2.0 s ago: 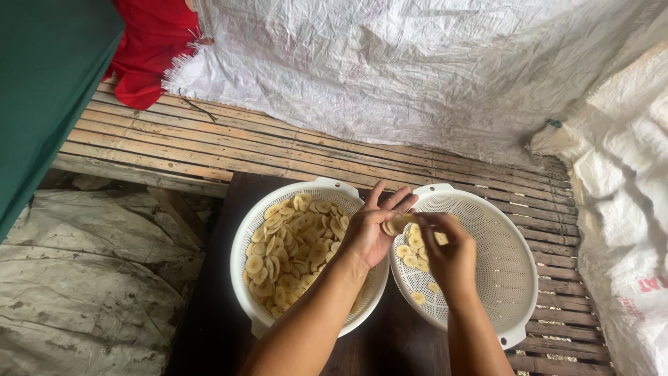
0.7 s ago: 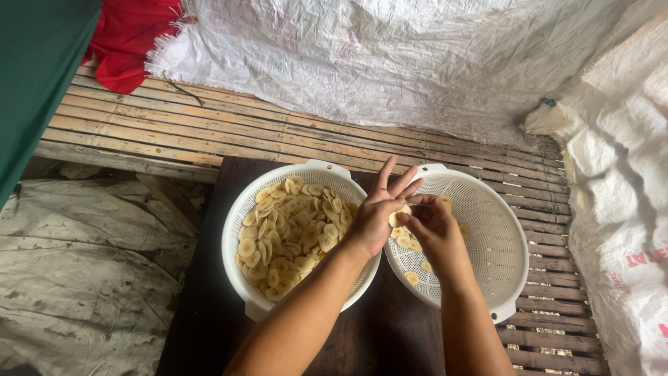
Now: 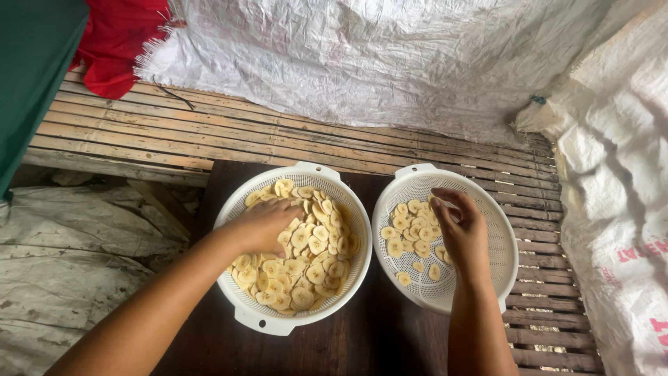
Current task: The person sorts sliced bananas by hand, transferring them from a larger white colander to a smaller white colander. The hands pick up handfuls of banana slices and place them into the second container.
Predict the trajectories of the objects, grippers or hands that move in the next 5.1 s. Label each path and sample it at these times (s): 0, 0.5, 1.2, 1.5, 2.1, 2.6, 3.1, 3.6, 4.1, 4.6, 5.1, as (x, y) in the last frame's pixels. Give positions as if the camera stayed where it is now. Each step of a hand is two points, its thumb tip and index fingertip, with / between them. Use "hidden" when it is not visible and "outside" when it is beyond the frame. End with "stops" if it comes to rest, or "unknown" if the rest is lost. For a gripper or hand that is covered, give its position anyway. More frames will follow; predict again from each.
handful of banana slices: (291, 232) (295, 240) (345, 196) (390, 207) (393, 193) (395, 198) (393, 196) (394, 205) (395, 203) (391, 197) (390, 196)
left hand: (283, 259)/(302, 212) (294, 257)/(301, 231) (344, 196)/(349, 183) (398, 205)/(401, 187) (389, 186)/(397, 180) (391, 192)/(403, 183) (381, 184)/(399, 182) (380, 180)/(406, 187) (393, 211)/(406, 186) (385, 191)/(401, 186) (386, 195)/(398, 184)
right hand: (434, 201)/(434, 191) (429, 204)/(428, 195) (395, 211)/(394, 197) (410, 196)/(410, 190) (407, 210)/(414, 188) (423, 200)/(428, 183) (430, 197)/(434, 180) (400, 203)/(400, 184) (401, 205)/(406, 182) (413, 209)/(417, 195) (401, 211)/(405, 203)

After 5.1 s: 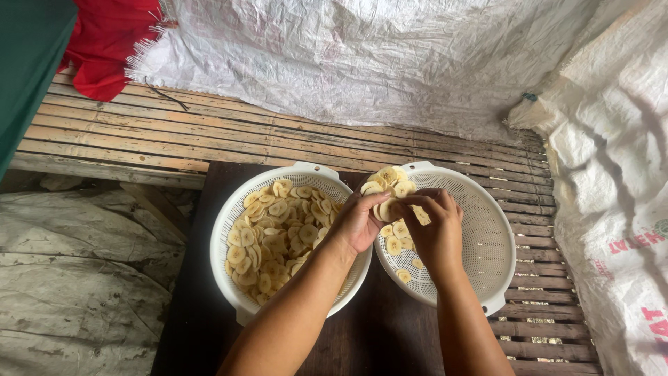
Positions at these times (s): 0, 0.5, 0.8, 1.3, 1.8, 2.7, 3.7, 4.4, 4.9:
handful of banana slices: (388, 193) (388, 192) (390, 196) (389, 196) (397, 206) (400, 211) (391, 199) (383, 193) (380, 190)
left hand: (384, 192)/(396, 181) (385, 200)/(396, 180) (391, 203)/(401, 186) (390, 201)/(397, 180) (397, 209)/(410, 186) (403, 216)/(412, 193) (387, 205)/(399, 175) (382, 196)/(391, 173) (377, 191)/(387, 166)
right hand: (400, 208)/(404, 199) (430, 196)/(436, 185) (409, 203)/(412, 186) (433, 194)/(437, 181) (435, 184)/(432, 173) (421, 191)/(422, 182) (470, 179)/(470, 169) (425, 202)/(431, 182) (448, 191)/(454, 174)

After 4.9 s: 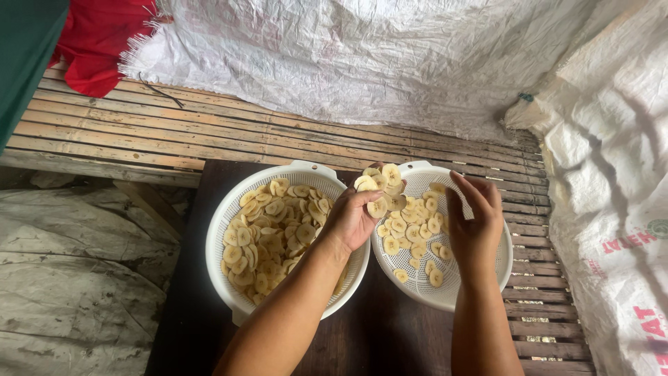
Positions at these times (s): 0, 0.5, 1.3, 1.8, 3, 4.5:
handful of banana slices: (380, 189) (380, 188) (382, 190) (384, 191) (389, 194) (394, 191)
left hand: (376, 190)/(386, 165) (375, 185)/(385, 166) (378, 182)/(389, 169) (368, 177)/(388, 169) (367, 178)/(394, 174) (379, 183)/(393, 170)
right hand: (448, 191)/(454, 174) (431, 195)/(428, 185) (411, 206)/(412, 196) (402, 217)/(398, 201) (423, 190)/(427, 174) (392, 211)/(398, 190)

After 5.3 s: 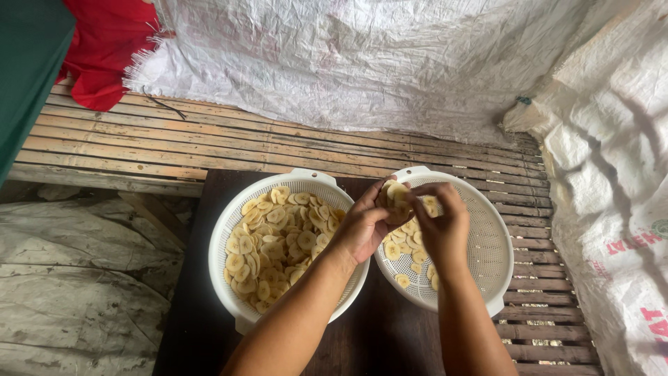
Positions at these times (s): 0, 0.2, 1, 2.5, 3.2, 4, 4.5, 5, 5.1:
left hand: (390, 209)/(396, 178) (389, 207)/(391, 175) (386, 195)/(393, 176) (382, 195)/(392, 183) (379, 195)/(391, 184) (393, 204)/(398, 189) (393, 204)/(396, 186) (398, 205)/(396, 191) (400, 206)/(396, 193)
right hand: (410, 200)/(414, 192) (446, 192)/(448, 183) (406, 206)/(412, 188) (415, 210)/(417, 202) (429, 203)/(431, 193) (411, 208)/(413, 189) (421, 204)/(428, 188) (410, 212)/(414, 194) (415, 207)/(414, 192)

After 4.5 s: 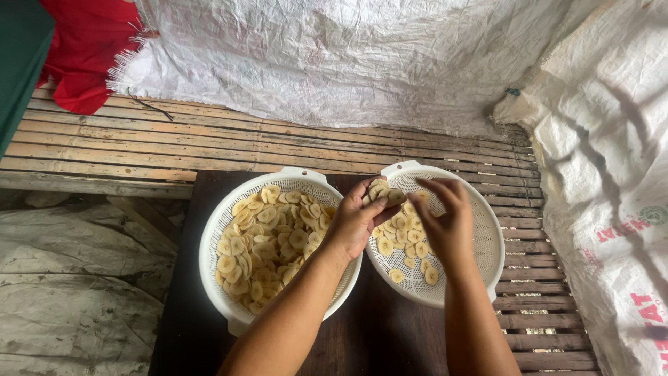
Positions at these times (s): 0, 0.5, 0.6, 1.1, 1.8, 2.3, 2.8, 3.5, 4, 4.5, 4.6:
handful of banana slices: (383, 194) (382, 195) (381, 196) (377, 198) (377, 197) (376, 206) hidden hidden hidden hidden hidden
handful of banana slices: hidden hidden hidden hidden hidden hidden hidden (321, 229) (321, 230) (317, 190) (333, 186)
left hand: (384, 199)/(387, 181) (389, 200)/(387, 185) (391, 201)/(387, 188) (387, 201)/(388, 189) (375, 189)/(382, 185) (357, 180)/(384, 178) (353, 179)/(356, 167) (309, 225)/(328, 223) (316, 224)/(332, 224) (313, 187)/(320, 181) (332, 186)/(340, 178)
right hand: (411, 198)/(418, 182) (401, 207)/(404, 188) (406, 201)/(405, 186) (416, 196)/(412, 185) (424, 188)/(424, 184) (420, 190)/(418, 183) (423, 189)/(421, 183) (431, 191)/(426, 183) (425, 192)/(420, 185) (394, 201)/(390, 190) (390, 195)/(385, 183)

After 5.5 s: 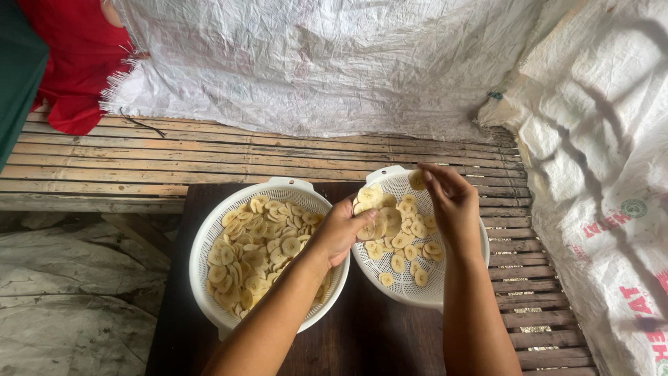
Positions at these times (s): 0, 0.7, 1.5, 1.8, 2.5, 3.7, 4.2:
handful of banana slices: (376, 214) (382, 221) (374, 213) (367, 206) (373, 209) (363, 206) (354, 199)
left hand: (376, 212)/(383, 201) (381, 220)/(388, 209) (370, 211)/(376, 205) (364, 201)/(368, 194) (370, 207)/(376, 194) (365, 202)/(371, 186) (354, 194)/(360, 179)
right hand: (423, 173)/(420, 164) (386, 199)/(385, 188) (393, 193)/(392, 186) (401, 197)/(402, 185) (402, 192)/(401, 186) (392, 196)/(388, 192) (385, 199)/(383, 189)

